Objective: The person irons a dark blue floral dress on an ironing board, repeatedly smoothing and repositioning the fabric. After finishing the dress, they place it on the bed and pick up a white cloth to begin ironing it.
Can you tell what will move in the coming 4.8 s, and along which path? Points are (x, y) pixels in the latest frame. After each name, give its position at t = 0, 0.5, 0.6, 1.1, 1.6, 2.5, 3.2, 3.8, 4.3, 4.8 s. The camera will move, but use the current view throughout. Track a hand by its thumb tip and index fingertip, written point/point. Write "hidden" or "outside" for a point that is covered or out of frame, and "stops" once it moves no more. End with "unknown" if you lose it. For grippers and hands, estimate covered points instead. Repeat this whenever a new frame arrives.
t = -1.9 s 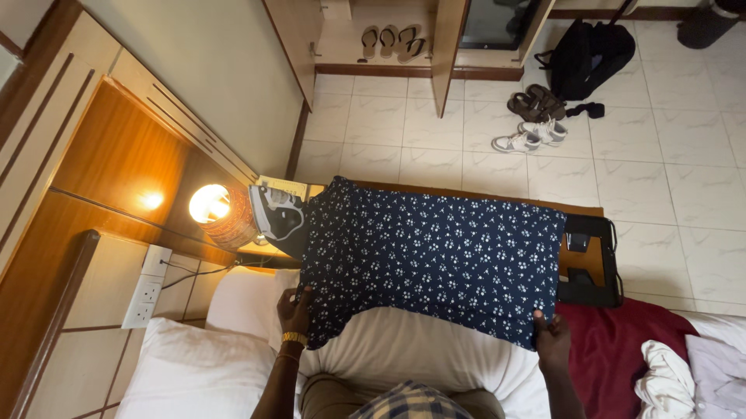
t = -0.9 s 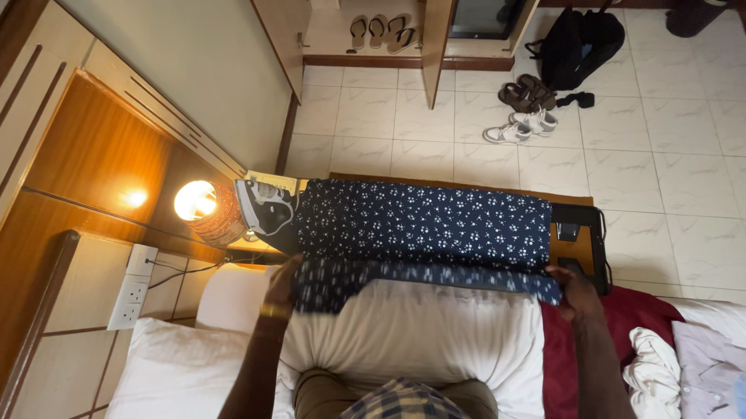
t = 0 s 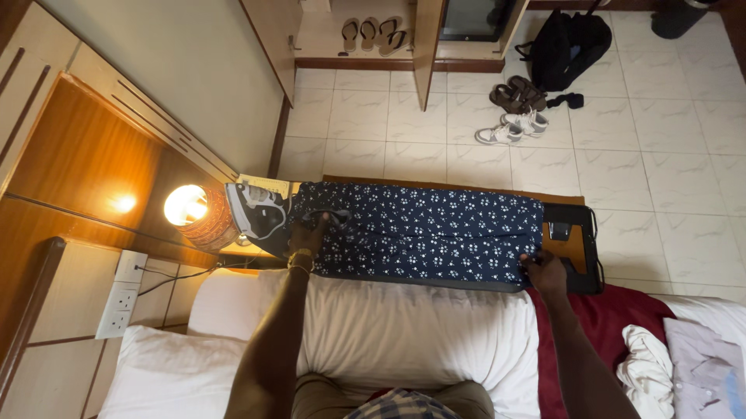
left hand: (328, 218)/(304, 219) (303, 254)/(300, 255) (297, 250)/(295, 255) (302, 249)/(296, 253) (300, 248)/(299, 254) (292, 251)/(289, 256) (297, 250)/(293, 254) stops
right hand: (519, 253)/(530, 257) (516, 272)/(526, 275) (518, 267)/(530, 269) (425, 264)/(434, 249) (386, 212)/(393, 209) (471, 252)/(481, 237) (529, 246)/(531, 239) (499, 250)/(525, 231) (374, 252)/(378, 246) (370, 234)/(379, 228)

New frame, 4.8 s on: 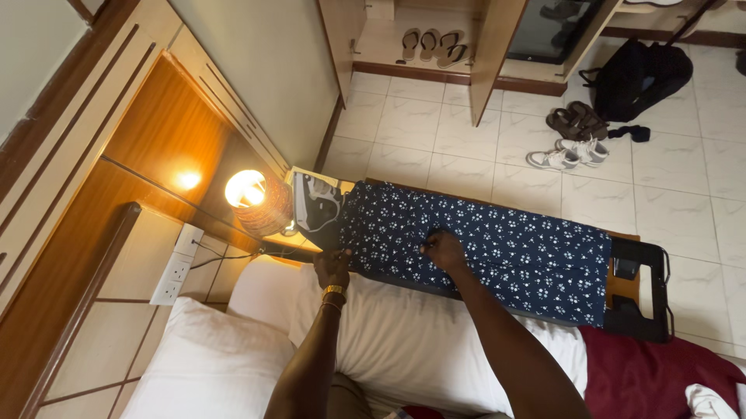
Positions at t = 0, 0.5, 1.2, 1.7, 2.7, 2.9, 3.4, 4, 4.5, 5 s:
black and white steam iron: (316, 203) (316, 203) (316, 203) (316, 203) (316, 203) (316, 203) (316, 203) (298, 217) (280, 262) (322, 204)
left hand: (350, 252)/(341, 253) (348, 248)/(339, 251) (350, 251)/(341, 252) (347, 252)/(337, 253) (366, 260)/(359, 251) (398, 274)/(371, 251) (406, 278)/(367, 249) (365, 293)/(353, 276) (269, 323)/(273, 316) (286, 211)/(304, 197)
right hand: (419, 248)/(428, 243) (426, 245)/(437, 240) (485, 270)/(498, 260) (562, 288)/(567, 275) (494, 286)/(499, 276) (484, 269)/(488, 263) (380, 238)/(383, 220) (310, 220)/(314, 204) (296, 274)/(312, 251) (330, 220)/(339, 205)

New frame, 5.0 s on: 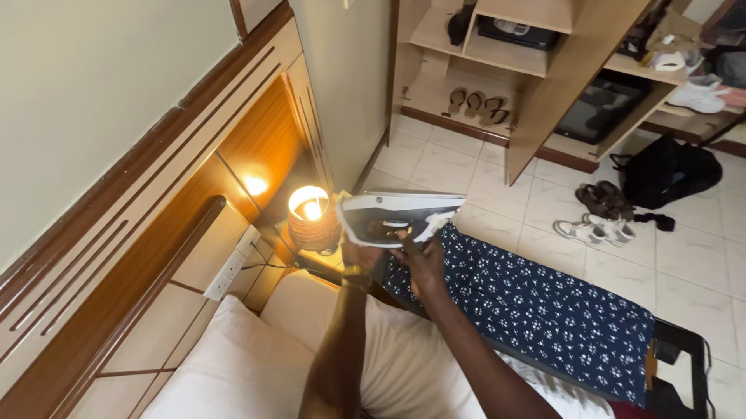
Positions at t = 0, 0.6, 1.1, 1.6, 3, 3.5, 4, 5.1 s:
dark blue floral dress: (522, 305) (522, 305) (522, 305) (521, 297) (521, 287) (519, 288) (510, 282) (515, 282)
black and white steam iron: (396, 218) (401, 248) (437, 286) (448, 309) (508, 324) (556, 343) (601, 352) (614, 361)
left hand: (349, 220)/(368, 210) (341, 260)/(343, 263) (398, 279)/(384, 271) (394, 275)/(389, 278) (392, 276)/(375, 275) (392, 275)/(379, 277) (388, 273)/(378, 274) (501, 354)/(501, 302)
right hand: (402, 234)/(410, 222) (408, 262)/(420, 252) (439, 285)/(454, 283) (433, 305)/(439, 290) (494, 327)/(495, 305) (551, 349)/(546, 324) (597, 356)/(597, 330) (611, 341)/(624, 334)

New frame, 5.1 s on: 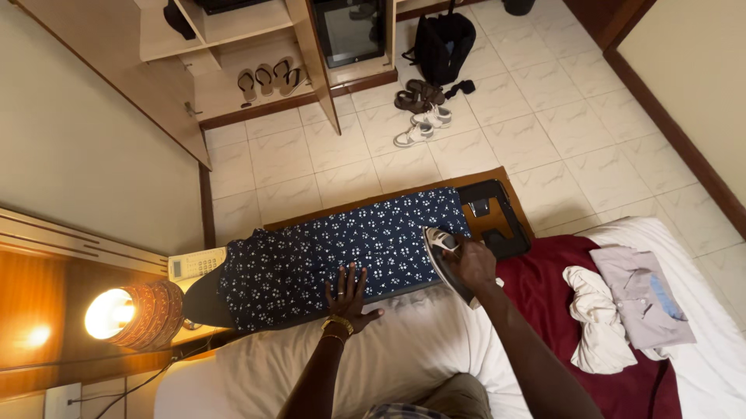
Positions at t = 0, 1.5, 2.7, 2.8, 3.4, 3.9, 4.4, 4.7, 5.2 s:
black and white steam iron: (455, 265) (457, 261) (489, 249) (471, 249) (342, 290) (313, 314) (268, 319) (278, 312) (323, 294)
left hand: (384, 314)/(362, 270) (342, 312)/(324, 284) (437, 258)/(434, 238) (407, 262)/(406, 247) (315, 298)/(308, 271) (269, 285)/(253, 278) (257, 302)/(246, 300) (250, 312)/(248, 316) (246, 312)/(247, 313)
right hand: (445, 251)/(452, 238) (453, 244)/(461, 231) (477, 245)/(485, 228) (462, 247)/(464, 226) (348, 284)/(342, 267) (337, 292)/(336, 271) (283, 295)/(275, 276) (291, 287)/(288, 270) (337, 264)/(337, 248)

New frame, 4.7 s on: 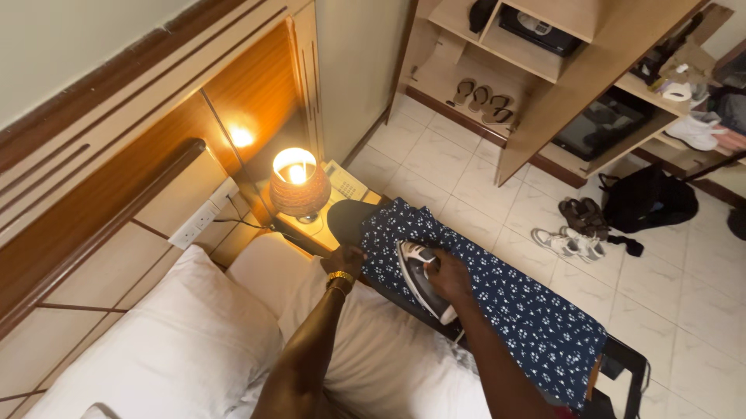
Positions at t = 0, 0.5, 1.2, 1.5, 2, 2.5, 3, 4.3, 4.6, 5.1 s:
dark blue floral dress: (485, 296) (482, 290) (488, 289) (488, 289) (488, 289) (488, 289) (486, 288) (474, 283) stops
black and white steam iron: (425, 279) (471, 299) (591, 307) (595, 332) (595, 332) (586, 336) stops
left hand: (365, 254)/(360, 255) (364, 251)/(362, 252) (377, 262)/(364, 255) (379, 266)/(357, 260) (404, 267)/(373, 255) (510, 312)/(506, 294) (373, 270)/(358, 259) (369, 255)/(357, 259) (367, 254)/(363, 262) (369, 255)/(364, 261)
right hand: (424, 266)/(429, 252) (472, 283)/(480, 271) (591, 331)/(612, 321) (585, 358)/(605, 354) (572, 358)/(594, 350) (531, 361)/(539, 363) (422, 229)/(414, 204) (471, 298)/(470, 298) (463, 272)/(471, 273) (474, 255)/(482, 260)

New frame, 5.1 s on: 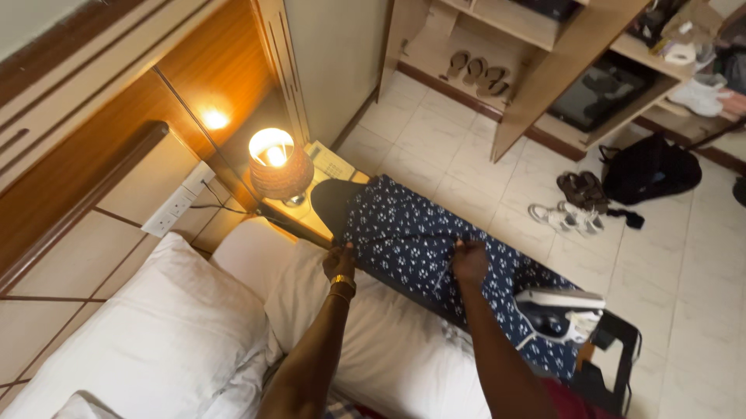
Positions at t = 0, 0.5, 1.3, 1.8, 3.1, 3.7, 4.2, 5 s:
black and white steam iron: (558, 315) (558, 315) (558, 315) (558, 315) (439, 274) (413, 270) (403, 266) (394, 264)
left hand: (350, 240)/(346, 246) (351, 244)/(350, 253) (405, 290)/(402, 258) (440, 323)/(445, 283) (413, 315)/(414, 304) (350, 258)/(352, 252) (344, 246)/(347, 243) (346, 239)/(342, 241)
right hand: (456, 237)/(465, 242) (446, 259)/(453, 260) (425, 327)/(438, 295) (547, 363)/(558, 361) (444, 281)/(462, 279) (401, 265)/(417, 244) (395, 265)/(408, 243) (384, 264)/(391, 249)

